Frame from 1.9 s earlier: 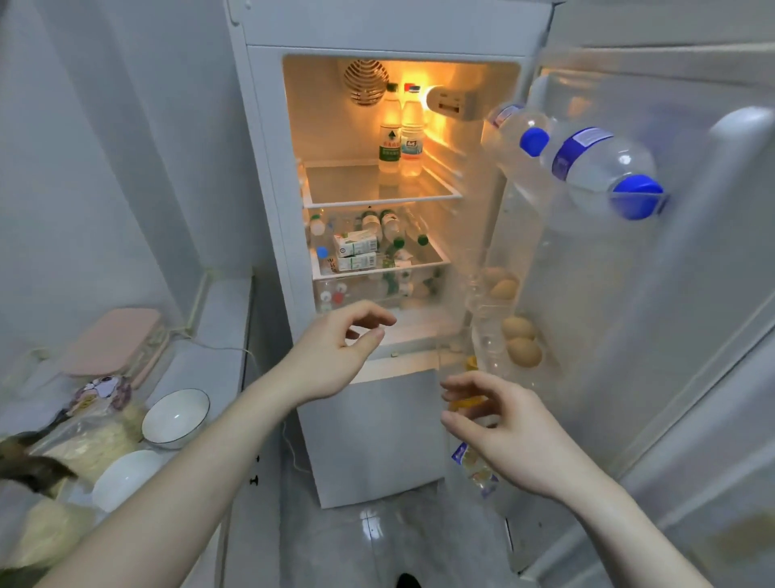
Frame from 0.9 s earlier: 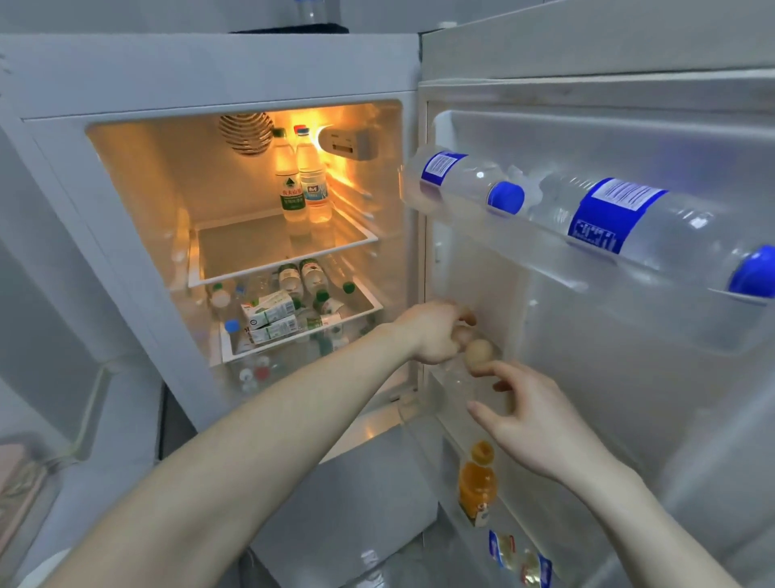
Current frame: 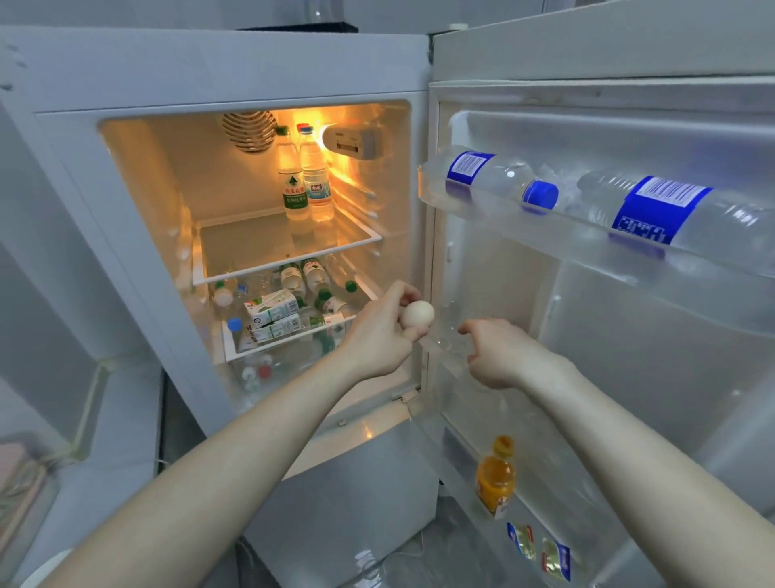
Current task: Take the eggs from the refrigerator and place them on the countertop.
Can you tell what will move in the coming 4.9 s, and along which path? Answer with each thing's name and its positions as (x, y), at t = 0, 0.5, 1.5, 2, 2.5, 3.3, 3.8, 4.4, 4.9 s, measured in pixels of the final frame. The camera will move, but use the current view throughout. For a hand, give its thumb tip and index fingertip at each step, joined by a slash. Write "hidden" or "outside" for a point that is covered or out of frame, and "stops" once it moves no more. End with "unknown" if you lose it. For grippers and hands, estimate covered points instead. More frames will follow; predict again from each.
pale egg: (418, 316) (353, 363) (113, 522) outside hidden hidden hidden hidden hidden
light brown egg: hidden hidden (240, 413) outside hidden hidden hidden hidden hidden
left hand: (427, 327)/(419, 301) (368, 369)/(358, 339) (156, 511)/(121, 487) outside unknown
right hand: (477, 355)/(461, 327) (491, 354)/(484, 359) (228, 429)/(215, 406) outside unknown

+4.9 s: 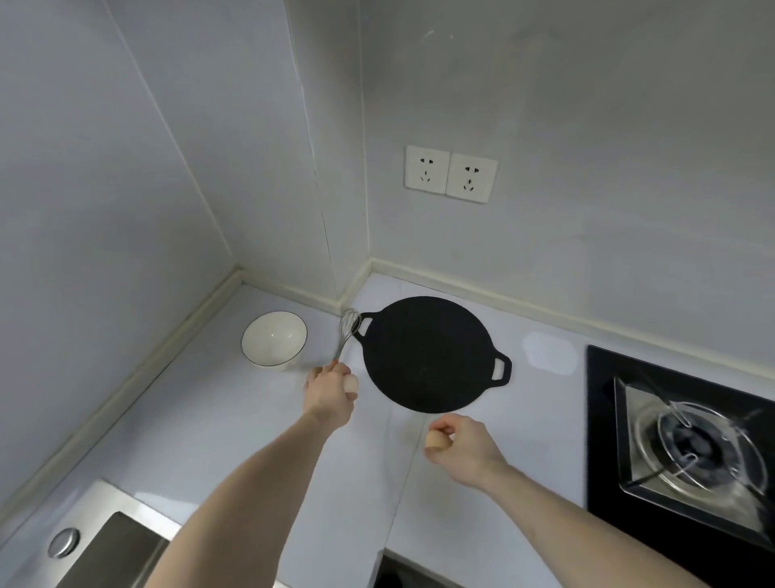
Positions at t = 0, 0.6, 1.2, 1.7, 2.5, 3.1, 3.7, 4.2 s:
pale egg: (350, 384) (367, 409) (366, 378) (349, 365) (338, 359) stops
light brown egg: (437, 440) (425, 439) (411, 414) (376, 388) (358, 365) stops
wire whisk with orange handle: (338, 354) (341, 392) (356, 419) (340, 407) (334, 415) (340, 394) (347, 390) (363, 388)
left hand: (350, 392)/(348, 376) (370, 413)/(359, 404) (370, 382)/(366, 371) (352, 369)/(349, 357) (319, 380)/(320, 362) (314, 382)/(315, 361) (321, 378)/(321, 355) (339, 404)/(344, 379)
right hand: (434, 443)/(430, 432) (424, 445)/(419, 433) (405, 421)/(406, 407) (371, 396)/(376, 382) (361, 372)/(363, 358) (368, 373)/(371, 351) (374, 376)/(374, 355) (396, 415)/(392, 391)

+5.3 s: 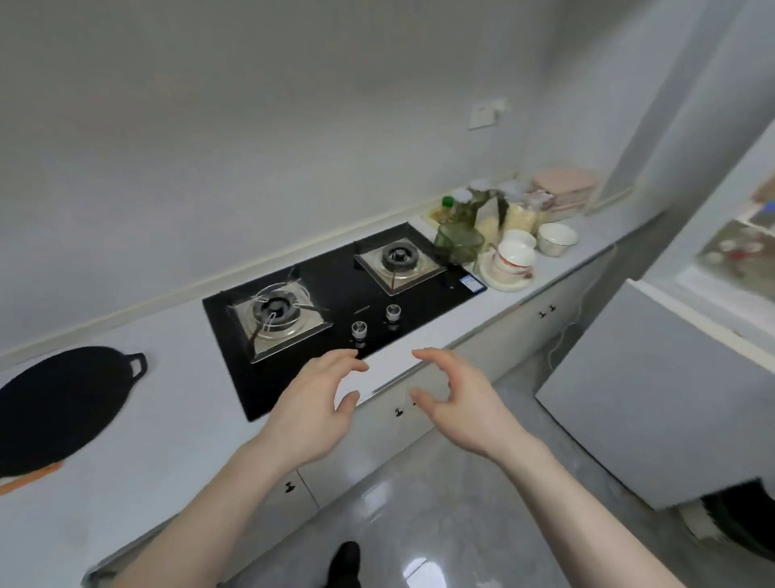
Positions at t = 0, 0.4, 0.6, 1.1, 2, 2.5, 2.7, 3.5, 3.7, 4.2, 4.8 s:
light brown egg: hidden outside outside outside outside outside outside outside outside (639, 227) (487, 279)
light brown egg: hidden outside outside outside outside outside outside outside outside (728, 222) (581, 255)
left hand: (355, 391)/(368, 365) (499, 308)/(517, 291) (566, 295)/(589, 280) outside outside outside outside outside outside (644, 237)/(652, 213) (506, 289)/(504, 258)
right hand: (416, 389)/(413, 351) (555, 327)/(563, 297) (636, 314)/(652, 285) outside outside outside outside outside outside (712, 228)/(713, 215) (568, 260)/(568, 247)

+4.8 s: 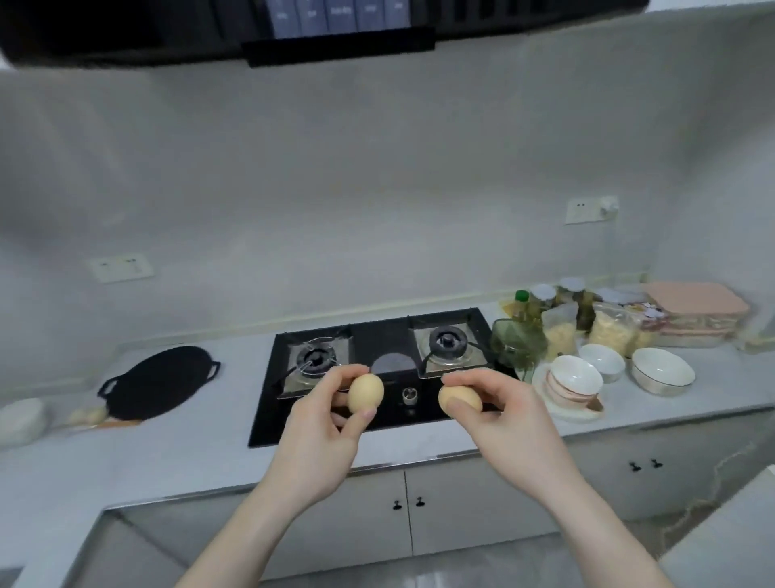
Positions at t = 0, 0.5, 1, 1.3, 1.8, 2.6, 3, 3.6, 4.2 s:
light brown egg: (366, 393) (21, 501) outside outside outside (39, 386) (54, 387) hidden hidden
light brown egg: (460, 401) (154, 459) (78, 429) (81, 397) (56, 372) (86, 379) (94, 380) (100, 394) (93, 398)
left hand: (371, 409)/(371, 378) (44, 510)/(34, 476) outside outside outside (43, 393)/(47, 385) (48, 401)/(54, 390) (57, 406)/(64, 400) (62, 404)/(69, 400)
right hand: (449, 401)/(444, 387) (159, 459)/(142, 449) (75, 435)/(63, 427) (73, 403)/(66, 396) (49, 375)/(44, 369) (74, 380)/(81, 374) (83, 380)/(91, 371) (94, 390)/(96, 385) (88, 393)/(91, 388)

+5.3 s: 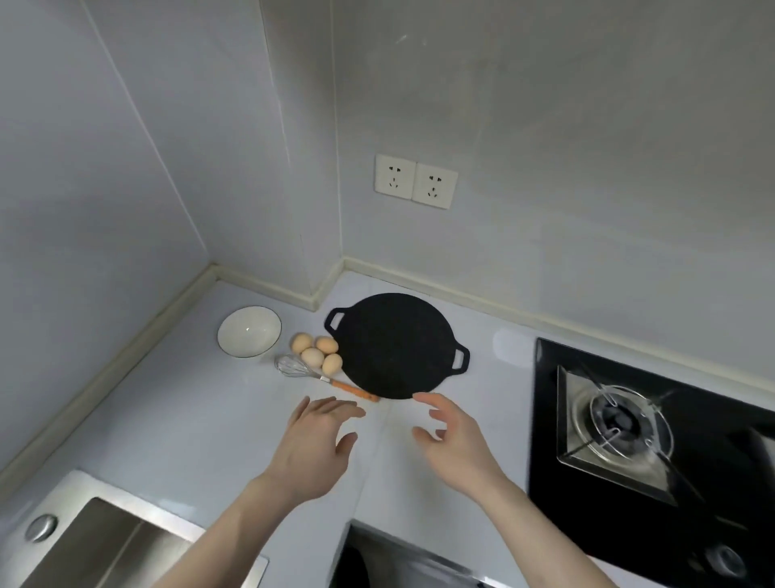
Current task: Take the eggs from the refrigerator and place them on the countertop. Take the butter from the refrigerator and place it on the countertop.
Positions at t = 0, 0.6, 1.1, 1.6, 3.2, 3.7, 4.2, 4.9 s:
left hand: (353, 428)/(366, 406) outside unknown
right hand: (418, 426)/(414, 395) outside unknown

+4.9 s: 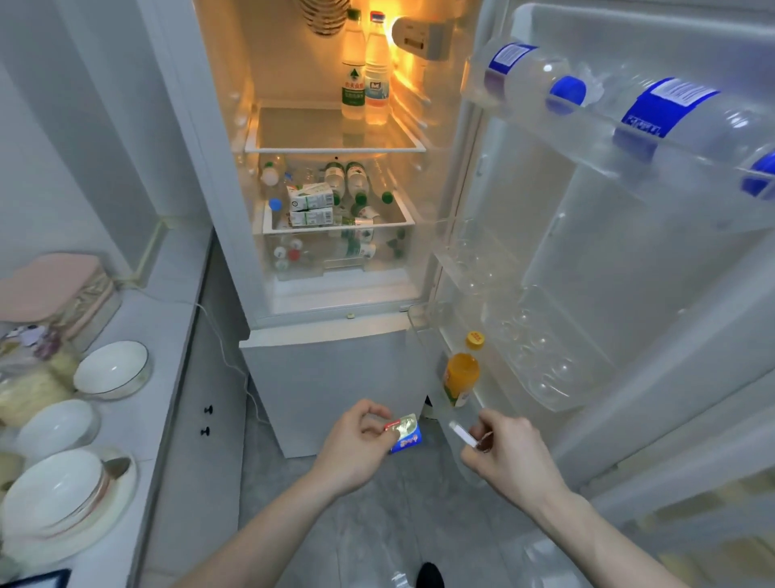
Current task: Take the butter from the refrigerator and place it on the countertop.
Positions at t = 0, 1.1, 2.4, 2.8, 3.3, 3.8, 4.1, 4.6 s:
small blue and gold butter pack: (403, 433) outside hidden hidden hidden hidden hidden hidden
small blue and gold butter pack: (464, 434) outside hidden hidden hidden hidden hidden hidden
left hand: (395, 431)/(392, 421) outside unknown
right hand: (472, 452)/(487, 447) outside unknown

